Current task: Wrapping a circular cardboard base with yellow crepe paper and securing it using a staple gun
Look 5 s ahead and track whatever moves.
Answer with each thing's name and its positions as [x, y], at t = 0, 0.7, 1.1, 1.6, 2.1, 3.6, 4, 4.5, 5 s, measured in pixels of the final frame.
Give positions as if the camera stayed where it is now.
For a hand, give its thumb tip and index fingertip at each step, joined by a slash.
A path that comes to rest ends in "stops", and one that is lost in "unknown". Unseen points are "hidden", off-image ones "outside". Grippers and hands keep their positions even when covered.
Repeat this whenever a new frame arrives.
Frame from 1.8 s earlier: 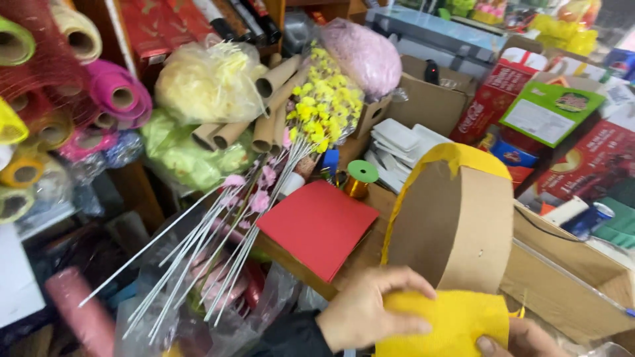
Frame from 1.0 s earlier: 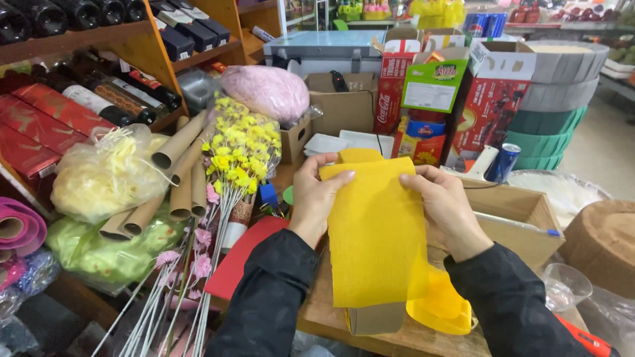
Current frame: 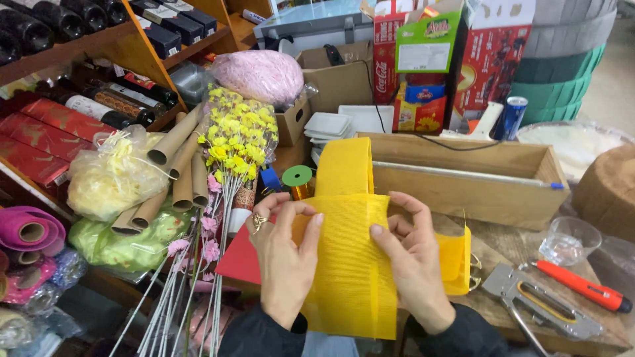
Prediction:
round cardboard base with yellow trim: [344, 218] [358, 227] [356, 229] [353, 231] [350, 234] [363, 226] [359, 226] [362, 225] [366, 225]
yellow crepe paper sheet: [347, 266] [346, 266] [334, 267] [334, 273] [333, 273] [323, 249] [319, 252] [320, 254] [325, 254]
metal staple gun: [541, 302] [541, 302] [541, 302] [541, 302] [541, 302] [520, 286] [387, 251] [376, 233] [378, 228]
left hand: [319, 217]/[312, 217] [363, 225]/[316, 212] [350, 222]/[305, 198] [353, 227]/[306, 201] [352, 230]/[299, 202] [344, 211]/[308, 179] [343, 213]/[307, 181] [353, 210]/[312, 180] [357, 215]/[317, 184]
right hand: [375, 228]/[391, 198] [362, 247]/[382, 219] [364, 230]/[360, 220] [363, 229]/[362, 229] [362, 231]/[360, 230] [518, 318]/[513, 295] [390, 273]/[388, 256] [376, 255]/[373, 232] [363, 242]/[376, 239]

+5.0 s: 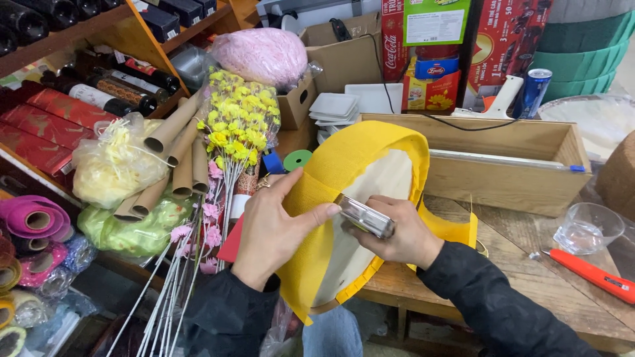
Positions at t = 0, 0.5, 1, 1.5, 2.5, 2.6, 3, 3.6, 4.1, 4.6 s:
round cardboard base with yellow trim: [355, 213] [353, 215] [385, 225] [368, 208] [349, 214] [348, 212] [351, 212] [363, 221] [337, 236] [337, 231]
yellow crepe paper sheet: [306, 246] [342, 258] [430, 231] [425, 174] [414, 180] [414, 178] [411, 179] [385, 210] [330, 222] [322, 218]
metal staple gun: [365, 218] [456, 254] [620, 271] [580, 282] [350, 229] [352, 225] [352, 216] [582, 286] [471, 282] [453, 285]
left hand: [338, 205]/[301, 172] [346, 195]/[323, 184] [367, 179]/[386, 177] [375, 169]/[370, 168] [329, 189]/[373, 173] [328, 192]/[372, 173] [338, 199]/[371, 165] [296, 179]/[338, 166] [307, 174]/[302, 155] [316, 174]/[326, 152]
right hand: [351, 232]/[365, 228] [450, 264]/[445, 241] outside/[632, 253] outside/[597, 327] [363, 245]/[378, 229] [361, 242]/[379, 232] [365, 237]/[376, 229] [552, 293]/[567, 296] [456, 294]/[462, 296] [439, 299]/[454, 308]

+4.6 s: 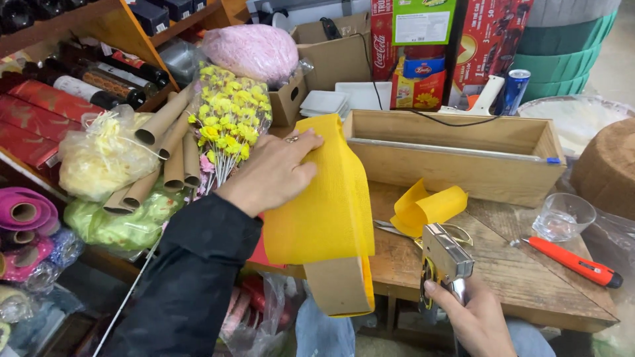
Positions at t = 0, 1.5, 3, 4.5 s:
round cardboard base with yellow trim: [332, 218] [336, 210] [323, 199] [323, 199]
yellow crepe paper sheet: [317, 206] [336, 191] [314, 173] [310, 166]
metal staple gun: [443, 266] [402, 284] [378, 225] [332, 250]
left hand: [312, 162]/[320, 142] [383, 177]/[335, 143] [309, 185]/[312, 149] [316, 199]/[308, 154]
right hand: [429, 284]/[443, 292] [371, 302]/[388, 278] [372, 260]/[386, 252] [358, 263]/[344, 242]

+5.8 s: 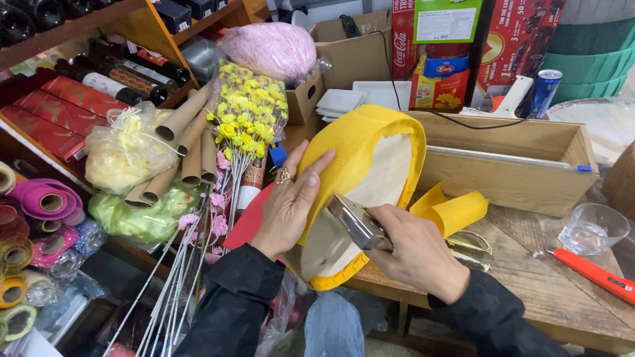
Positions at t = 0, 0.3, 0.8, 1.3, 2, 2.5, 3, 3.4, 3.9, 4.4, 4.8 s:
round cardboard base with yellow trim: [357, 196] [360, 197] [367, 198] [363, 201] [367, 202] [370, 203] [369, 203] [371, 207] [371, 208] [375, 212] [395, 204]
yellow crepe paper sheet: [335, 169] [337, 170] [334, 177] [331, 178] [331, 179] [335, 181] [334, 185] [333, 186] [336, 189] [378, 218] [439, 208]
metal staple gun: [359, 224] [356, 220] [352, 231] [371, 210] [366, 211] [388, 193] [385, 192] [403, 196] [397, 189] [466, 224] [615, 267]
left hand: [312, 179]/[331, 153] [320, 185]/[341, 159] [311, 188]/[335, 164] [318, 195]/[336, 165] [316, 195]/[332, 169] [347, 217]/[330, 166] [334, 227]/[325, 176] [334, 227]/[323, 179] [338, 231]/[330, 182] [398, 227]/[365, 185] [434, 202]/[426, 175]
right hand: [374, 251]/[367, 219] [364, 242]/[363, 218] [352, 252]/[354, 234] [365, 229]/[368, 209] [354, 226]/[361, 226] [378, 213]/[384, 207] [365, 206]/[373, 201] [391, 216]/[399, 212] [376, 195]/[377, 173] [453, 226]/[456, 191] [577, 264]/[592, 251]

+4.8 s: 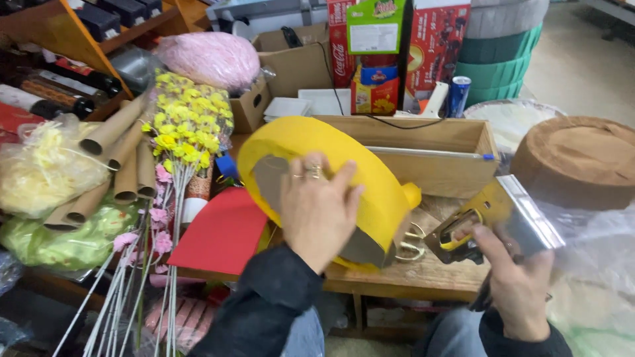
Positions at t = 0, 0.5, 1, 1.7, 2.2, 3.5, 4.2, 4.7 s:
round cardboard base with yellow trim: [325, 193] [320, 195] [315, 203] [308, 222] [303, 259] [322, 266] [303, 271] [301, 270]
yellow crepe paper sheet: [362, 193] [336, 201] [317, 208] [299, 220] [220, 235] [279, 283] [269, 283] [267, 282]
metal staple gun: [493, 226] [420, 235] [445, 257] [473, 284] [490, 297] [298, 296] [317, 280] [313, 278]
left hand: [357, 188]/[349, 165] [308, 227]/[319, 151] [260, 192]/[295, 160] [236, 208]/[275, 161] [221, 264]/[227, 254] [280, 289]/[289, 295] [265, 286]/[275, 295] [262, 284]/[273, 296]
right hand: [469, 227]/[479, 216] [408, 240]/[406, 236] [436, 255]/[434, 248] [472, 272]/[464, 271] [490, 284]/[479, 288] [298, 311]/[315, 300] [322, 294]/[331, 285] [316, 293]/[325, 280]

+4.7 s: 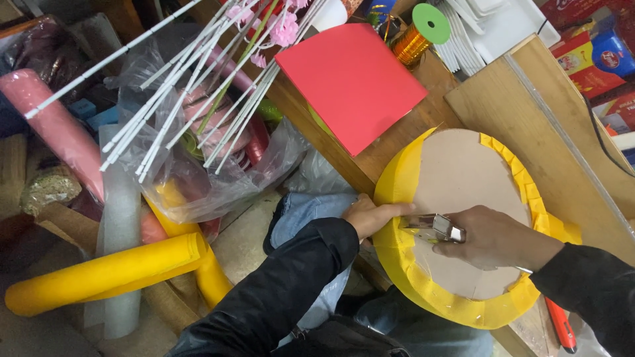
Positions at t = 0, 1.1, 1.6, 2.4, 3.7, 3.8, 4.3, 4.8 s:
round cardboard base with yellow trim: [461, 228] [466, 243] [468, 241] [473, 246] [473, 244] [472, 241] stops
yellow crepe paper sheet: [397, 196] [400, 207] [402, 203] [403, 210] [407, 218] [405, 215] [401, 215] [400, 215]
metal staple gun: [434, 228] [445, 229] [439, 223] [462, 226] [440, 220] [435, 218] [452, 220] [487, 220]
left hand: [414, 206]/[374, 205] [409, 200]/[386, 205] [414, 201]/[392, 206] [413, 188]/[387, 198] [423, 199]/[391, 209] [420, 196]/[387, 207] [417, 195]/[377, 187] [412, 193]/[414, 169]
right hand: [435, 249]/[441, 239] [445, 248]/[456, 245] [432, 242]/[463, 244] [457, 244]/[471, 243] [432, 236]/[462, 243] [430, 238]/[457, 242] [438, 234]/[463, 239] [479, 224]/[502, 240]

